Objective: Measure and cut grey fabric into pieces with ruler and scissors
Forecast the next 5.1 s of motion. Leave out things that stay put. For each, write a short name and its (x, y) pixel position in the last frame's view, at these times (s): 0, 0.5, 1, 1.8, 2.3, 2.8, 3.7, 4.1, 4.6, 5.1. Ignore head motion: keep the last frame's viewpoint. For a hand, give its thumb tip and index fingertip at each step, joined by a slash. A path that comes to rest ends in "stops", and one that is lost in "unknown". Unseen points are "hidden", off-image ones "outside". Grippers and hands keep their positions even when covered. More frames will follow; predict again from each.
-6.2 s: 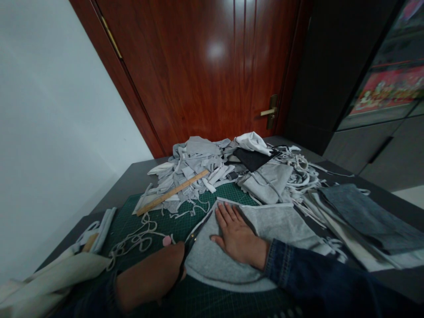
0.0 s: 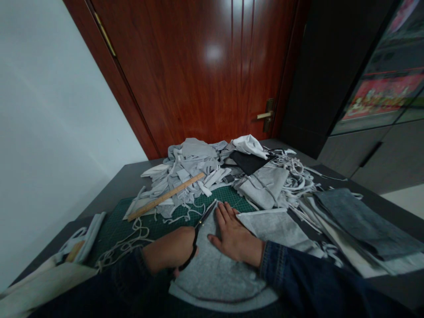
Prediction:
black-handled scissors: (197, 228) (197, 227) (196, 227) (187, 203) hidden hidden (170, 217) stops
grey fabric piece: (238, 263) (239, 263) (239, 263) (229, 251) (211, 205) (231, 194) (221, 215) (225, 210) (222, 197) (234, 222)
right hand: (209, 238)/(216, 209) (209, 238)/(216, 209) (209, 238)/(216, 209) (228, 210)/(226, 210) (239, 204)/(241, 201) (242, 174)/(238, 170) (220, 208)/(212, 209) (236, 202)/(228, 192) (261, 186)/(260, 188) unknown

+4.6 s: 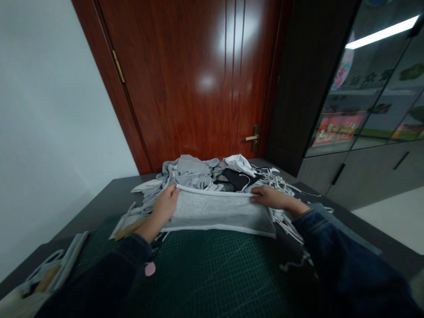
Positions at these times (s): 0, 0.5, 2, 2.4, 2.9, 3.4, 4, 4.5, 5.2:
grey fabric piece: (217, 212) (227, 238) (231, 258) (228, 262) (226, 262) (225, 259) (223, 260) (225, 259) (225, 252)
wooden ruler: (136, 227) (136, 227) (136, 227) (136, 227) (162, 213) (164, 202) (182, 249) (190, 246) (187, 244)
left hand: (179, 188)/(183, 190) (194, 215)/(196, 211) (182, 278)/(194, 270) (178, 293)/(200, 275) (146, 235)/(149, 231) (151, 221)/(156, 210) (164, 274)/(176, 254) (175, 273)/(190, 254) (170, 269)/(184, 250)

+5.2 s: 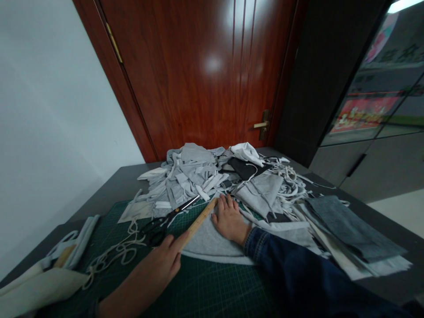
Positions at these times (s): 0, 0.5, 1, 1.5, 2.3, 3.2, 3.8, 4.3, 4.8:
grey fabric piece: (229, 240) (227, 254) (226, 252) (227, 252) (230, 254) (233, 255) (230, 259) stops
wooden ruler: (189, 232) (192, 240) (191, 240) (193, 237) (202, 234) (196, 245) (191, 252) (193, 250) (193, 249)
left hand: (173, 255)/(187, 237) (171, 268)/(188, 247) (165, 272)/(183, 249) (175, 262)/(191, 240) (189, 260)/(204, 239) (187, 288)/(200, 281) (164, 314)/(183, 295) (164, 302)/(171, 298) (158, 304)/(171, 280)
right hand: (213, 214)/(218, 198) (207, 236)/(218, 211) (223, 219)/(220, 207) (217, 222)/(220, 210) (220, 223)/(222, 205) (208, 235)/(213, 216) (209, 236)/(213, 217) (205, 242)/(213, 215) (202, 250)/(214, 213)

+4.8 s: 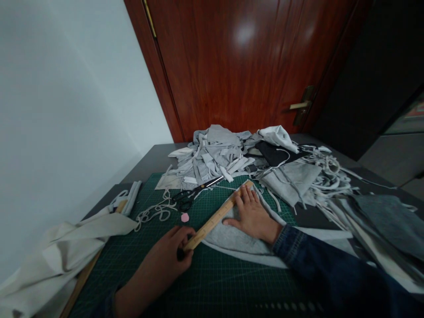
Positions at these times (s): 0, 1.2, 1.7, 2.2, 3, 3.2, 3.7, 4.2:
grey fabric piece: (249, 236) (250, 235) (250, 234) (251, 234) (254, 227) stops
left hand: (187, 252)/(197, 238) (192, 250)/(204, 238) (191, 247)/(204, 230) (190, 245)/(205, 227) (191, 249)/(207, 235) (191, 249)/(208, 232) (192, 250)/(209, 231) (191, 250)/(207, 236)
right hand: (223, 221)/(236, 192) (222, 219)/(236, 193) (221, 218)/(235, 192) (223, 219)/(231, 191) (214, 278)/(198, 251) (214, 280)/(199, 251) (217, 281)/(194, 257) (217, 254)/(204, 246)

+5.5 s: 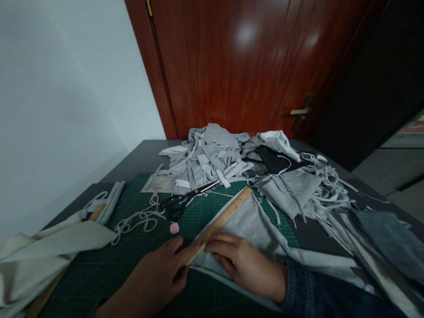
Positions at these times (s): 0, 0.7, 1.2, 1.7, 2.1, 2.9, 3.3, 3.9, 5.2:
grey fabric piece: (253, 238) (252, 242) (252, 240) (252, 239) (250, 242) (247, 248) (245, 250) stops
wooden ruler: (215, 228) (210, 234) (214, 230) (216, 225) (216, 224) (213, 230) (212, 229) (223, 215) (216, 225)
pink tailor's chalk: (174, 228) (174, 228) (174, 228) (174, 228) (174, 228) (174, 228) (174, 227) (244, 179) (232, 196)
left hand: (179, 269)/(201, 245) (178, 270)/(178, 268) (195, 238)/(208, 229) (213, 228)/(226, 228) (214, 231)/(226, 224) (186, 218)/(192, 217) (176, 224)/(176, 227) (244, 180)/(245, 181) (232, 195)/(233, 198)
right hand: (218, 258)/(198, 254) (216, 255)/(198, 244) (213, 260)/(199, 244) (217, 257)/(201, 241) (235, 243)/(224, 228) (231, 240)/(224, 215) (226, 242)/(224, 213) (224, 245)/(225, 209) (224, 243)/(226, 209)

